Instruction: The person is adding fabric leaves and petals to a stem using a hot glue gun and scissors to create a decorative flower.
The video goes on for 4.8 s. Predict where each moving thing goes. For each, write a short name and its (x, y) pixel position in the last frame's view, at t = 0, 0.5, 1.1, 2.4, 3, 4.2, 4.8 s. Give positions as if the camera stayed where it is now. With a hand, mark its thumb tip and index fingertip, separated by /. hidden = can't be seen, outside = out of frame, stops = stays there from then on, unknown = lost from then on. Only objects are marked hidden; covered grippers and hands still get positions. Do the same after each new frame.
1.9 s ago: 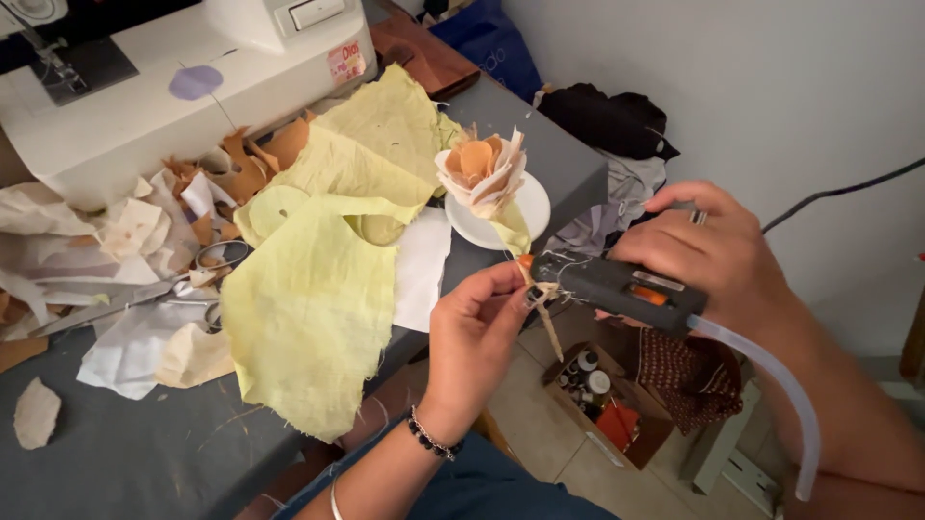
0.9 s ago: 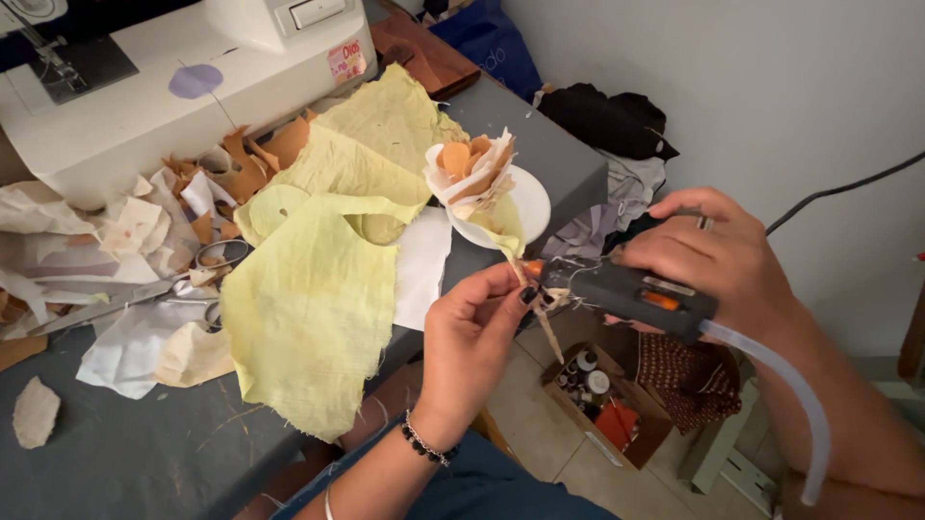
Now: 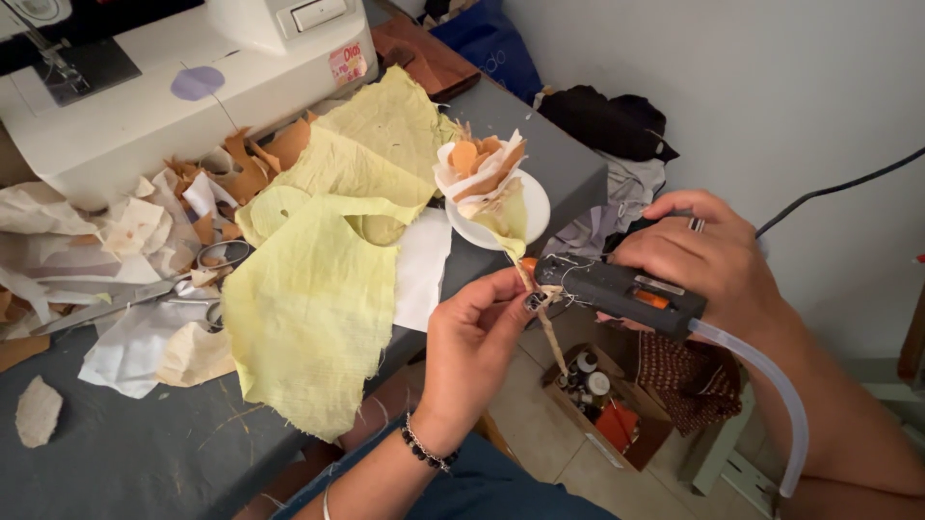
white and orange fabric flower with stem: (493, 195) (496, 196) (496, 198) (468, 263) (273, 395) (206, 496) (172, 501)
black hot glue gun: (622, 293) (621, 305) (617, 301) (633, 189) (536, 161) (448, 255) (448, 255)
left hand: (529, 301)/(536, 276) (528, 303)/(533, 280) (532, 305)/(539, 278) (498, 354)/(512, 324) (328, 492)/(343, 462) outside outside
right hand: (592, 301)/(620, 267) (606, 301)/(620, 268) (595, 296)/(620, 268) (639, 222)/(634, 187) (574, 172)/(543, 129) outside outside

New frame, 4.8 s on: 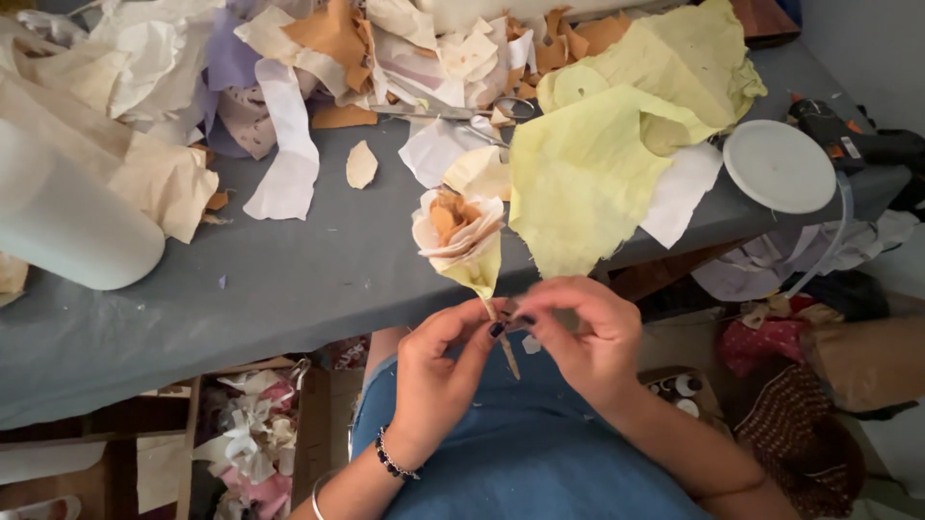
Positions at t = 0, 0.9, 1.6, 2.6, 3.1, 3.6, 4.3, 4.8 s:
white and orange fabric flower with stem: (467, 253) (486, 311) (368, 263) (376, 277) (364, 278) (362, 276) (359, 282) (358, 302)
left hand: (493, 325)/(499, 308) (477, 344)/(486, 333) (411, 357)/(403, 310) (295, 326)/(310, 311) (380, 339)/(385, 324) (372, 336)/(388, 325) (387, 348)/(395, 327) (396, 358)/(395, 342)
right hand: (525, 312)/(530, 309) (497, 350)/(508, 306) (463, 365)/(452, 357) (458, 367)/(449, 360) (456, 369)/(447, 363) (454, 376)/(448, 368) (451, 381)/(441, 376) (448, 388)/(438, 382)

